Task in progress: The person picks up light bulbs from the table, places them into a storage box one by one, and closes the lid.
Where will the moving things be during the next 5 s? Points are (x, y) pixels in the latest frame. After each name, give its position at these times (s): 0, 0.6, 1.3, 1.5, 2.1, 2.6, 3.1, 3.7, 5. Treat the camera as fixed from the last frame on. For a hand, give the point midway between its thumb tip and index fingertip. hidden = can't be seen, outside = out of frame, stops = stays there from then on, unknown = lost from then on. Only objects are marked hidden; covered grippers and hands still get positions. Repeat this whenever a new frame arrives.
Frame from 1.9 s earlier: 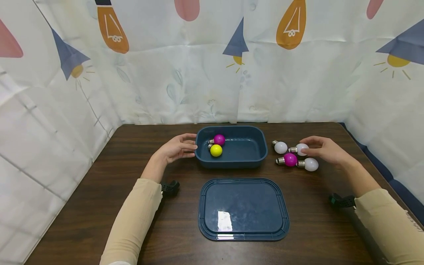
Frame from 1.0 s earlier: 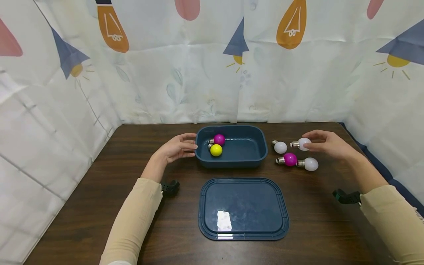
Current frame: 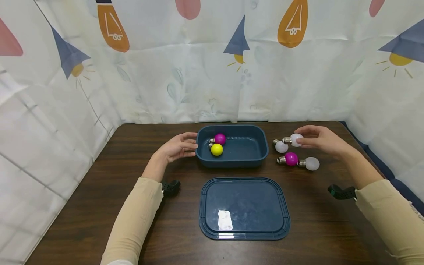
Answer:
white light bulb: (295, 140) (291, 138) (283, 137) (280, 137) (270, 137) (261, 139) (252, 141) (242, 146) (229, 149)
right hand: (292, 137) (289, 135) (281, 133) (277, 134) (267, 134) (257, 137) (247, 139) (236, 144) (223, 148)

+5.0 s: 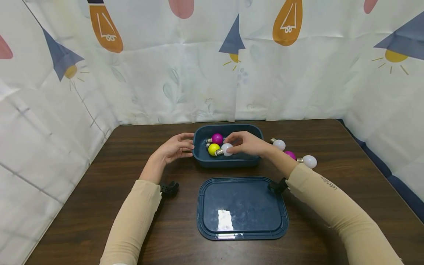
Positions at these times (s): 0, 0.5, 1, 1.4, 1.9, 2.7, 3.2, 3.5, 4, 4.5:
white light bulb: (225, 149) (223, 151) (221, 153) (219, 154) (215, 154) stops
right hand: (219, 148) (217, 149) (214, 152) (212, 153) (207, 154) (209, 153) (216, 151) (221, 149) (233, 144) (246, 143)

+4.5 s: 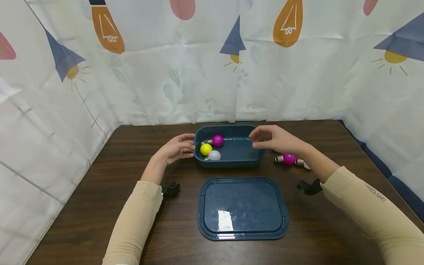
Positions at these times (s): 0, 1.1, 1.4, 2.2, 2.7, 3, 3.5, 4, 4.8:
right hand: (246, 143) (271, 142) (277, 142) (295, 145) (302, 148) (304, 150) (304, 160) (305, 161) (308, 157)

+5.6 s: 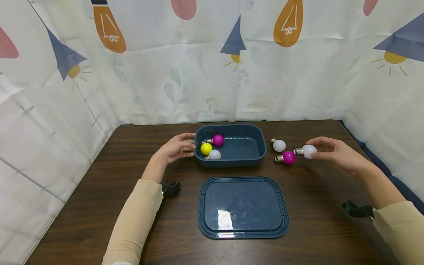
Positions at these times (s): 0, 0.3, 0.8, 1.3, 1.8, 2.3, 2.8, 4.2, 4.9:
white light bulb: (307, 151) (304, 149) (299, 145) (292, 140) (284, 136) (275, 131) (264, 132) (243, 136) (236, 137)
right hand: (306, 150) (302, 147) (297, 143) (289, 137) (281, 133) (271, 129) (261, 130) (239, 135) (232, 136)

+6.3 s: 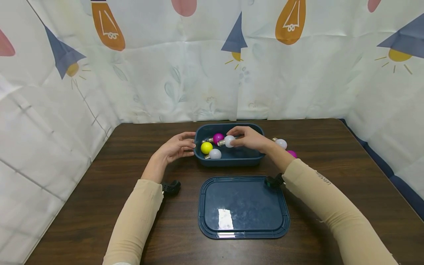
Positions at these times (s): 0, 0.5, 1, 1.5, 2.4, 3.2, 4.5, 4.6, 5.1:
right hand: (222, 140) (220, 142) (219, 143) (219, 143) (230, 139) (244, 140) (264, 136) (265, 136) (273, 137)

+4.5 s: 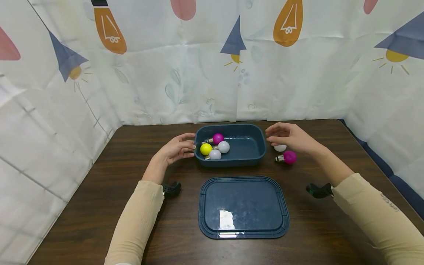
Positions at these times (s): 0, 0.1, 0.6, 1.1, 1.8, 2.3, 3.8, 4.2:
right hand: (263, 136) (264, 137) (272, 138) (279, 139) (287, 144) (284, 151) (282, 155) (283, 154)

